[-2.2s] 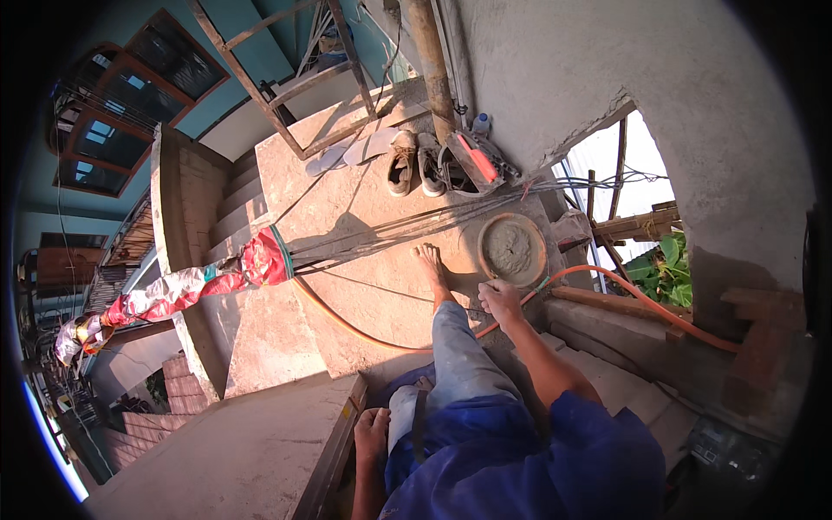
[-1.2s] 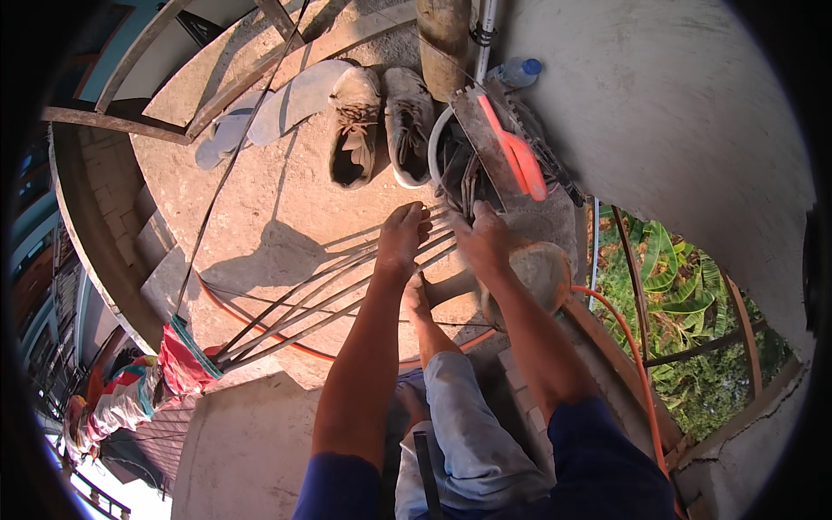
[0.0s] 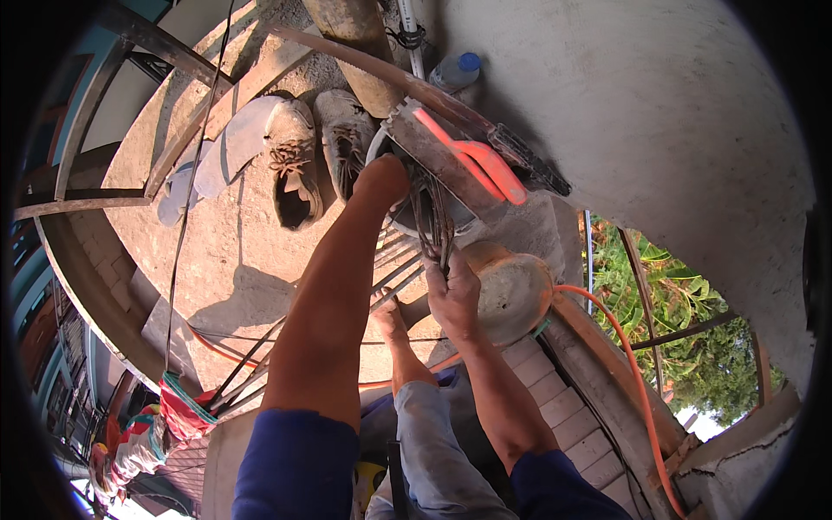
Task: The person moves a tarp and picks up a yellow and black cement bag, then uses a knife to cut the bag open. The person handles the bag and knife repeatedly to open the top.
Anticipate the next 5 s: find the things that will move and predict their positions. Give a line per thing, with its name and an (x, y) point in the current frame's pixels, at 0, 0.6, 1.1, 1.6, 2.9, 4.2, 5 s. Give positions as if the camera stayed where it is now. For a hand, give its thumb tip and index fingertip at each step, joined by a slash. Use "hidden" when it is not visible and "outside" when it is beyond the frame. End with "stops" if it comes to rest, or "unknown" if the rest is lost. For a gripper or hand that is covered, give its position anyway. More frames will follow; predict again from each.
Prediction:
bundle of black cables: (437, 237) (442, 233) (442, 231) (442, 232) outside outside hidden
left hand: (396, 189)/(393, 189) (399, 186)/(398, 188) (397, 175)/(395, 173) (386, 172)/(381, 169) outside outside outside
right hand: (430, 263)/(441, 241) (431, 267)/(444, 247) (430, 268)/(442, 247) (433, 267)/(444, 248) outside outside outside

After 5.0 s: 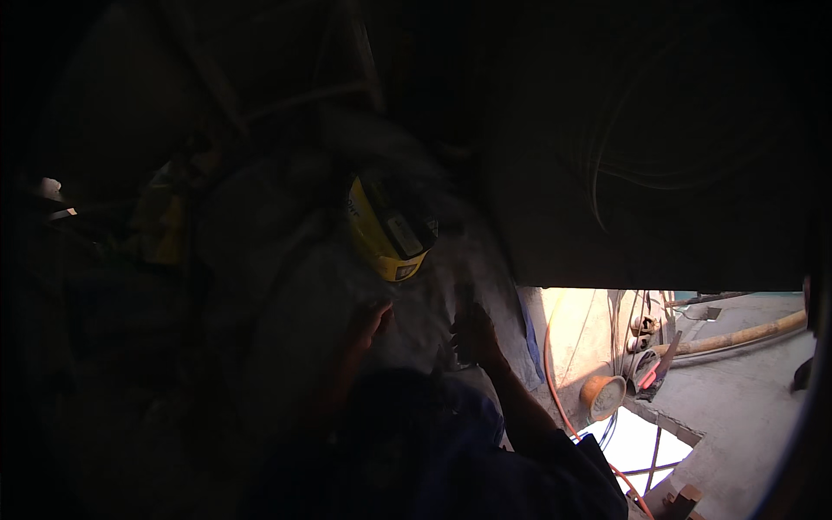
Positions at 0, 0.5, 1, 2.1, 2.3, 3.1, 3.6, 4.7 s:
yellow and black cement bag: (390, 227) (390, 227) (400, 248) stops
flat metal blade tool: (464, 318) (426, 253) (397, 205) (397, 211) (395, 198) stops
left hand: (389, 305)/(388, 310) (363, 192)/(359, 189) (374, 176)/(374, 183) stops
right hand: (457, 313)/(459, 312) (413, 240)/(412, 217) (391, 201)/(398, 201) (395, 218)/(401, 219) (392, 203)/(396, 203) (385, 202)/(391, 202) stops

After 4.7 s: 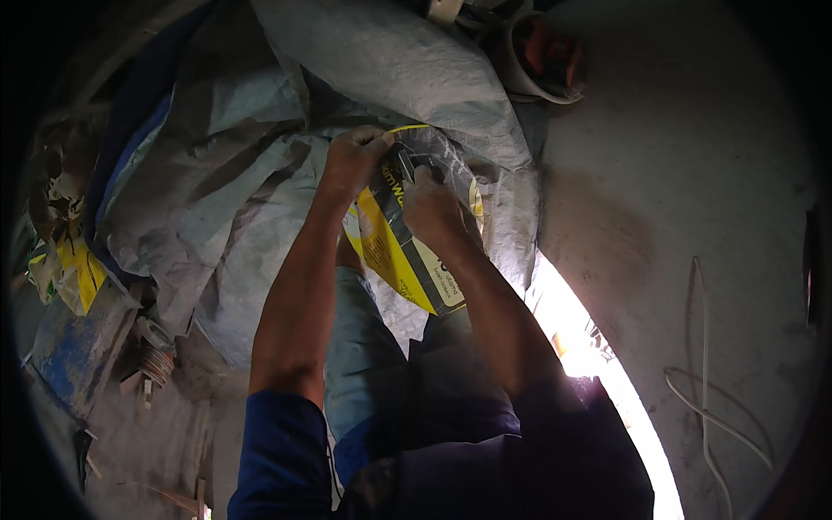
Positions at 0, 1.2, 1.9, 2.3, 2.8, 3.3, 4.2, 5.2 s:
flat metal blade tool: (411, 173) (415, 176) (408, 181) (415, 201) (419, 200) (450, 250) (466, 246) (428, 216)
left hand: (390, 137)/(391, 144) (387, 135)/(383, 145) (392, 141)/(391, 146) (392, 142)/(390, 151) (389, 142)/(384, 138) (399, 201)/(411, 183) (429, 197)/(425, 189) (386, 210)/(387, 208)
right hand: (404, 195)/(411, 183) (410, 190)/(421, 186) (403, 191)/(414, 187) (413, 214)/(421, 204) (419, 213)/(424, 215) (443, 230)/(439, 236) (468, 225)/(448, 224) (428, 227)/(430, 232)

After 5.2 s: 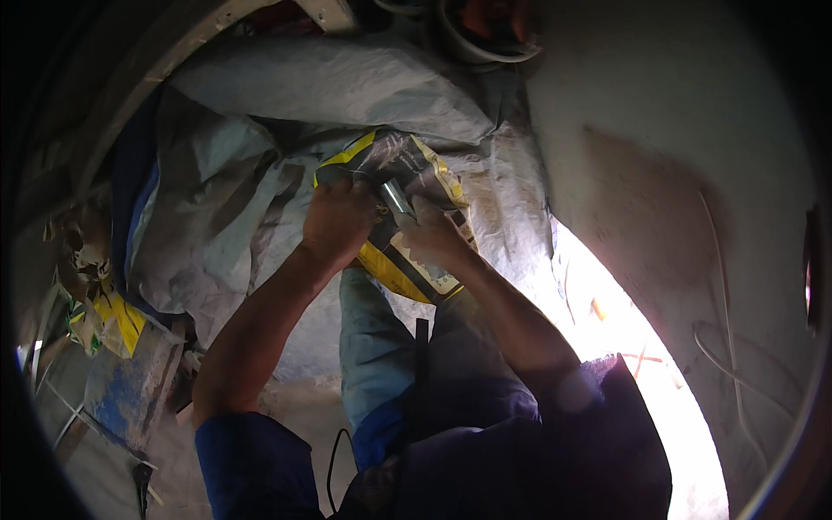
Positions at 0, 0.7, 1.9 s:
flat metal blade tool: (402, 208) (379, 206) (397, 225)
left hand: (359, 212)/(361, 209) (361, 216)/(365, 212) (366, 247)/(364, 242)
right hand: (402, 218)/(408, 222) (402, 223)/(403, 225) (417, 246)/(416, 242)

